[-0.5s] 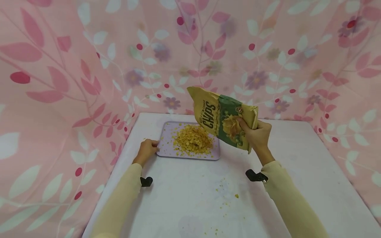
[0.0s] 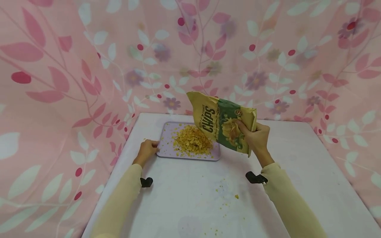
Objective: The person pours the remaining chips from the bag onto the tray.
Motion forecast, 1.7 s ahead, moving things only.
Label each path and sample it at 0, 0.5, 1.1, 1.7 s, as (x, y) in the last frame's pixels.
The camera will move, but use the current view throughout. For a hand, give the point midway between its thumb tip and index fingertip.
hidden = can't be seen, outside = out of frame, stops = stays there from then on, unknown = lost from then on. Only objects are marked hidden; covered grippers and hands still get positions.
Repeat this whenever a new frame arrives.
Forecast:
yellow and green chips bag: (221, 122) (222, 121) (226, 113) hidden

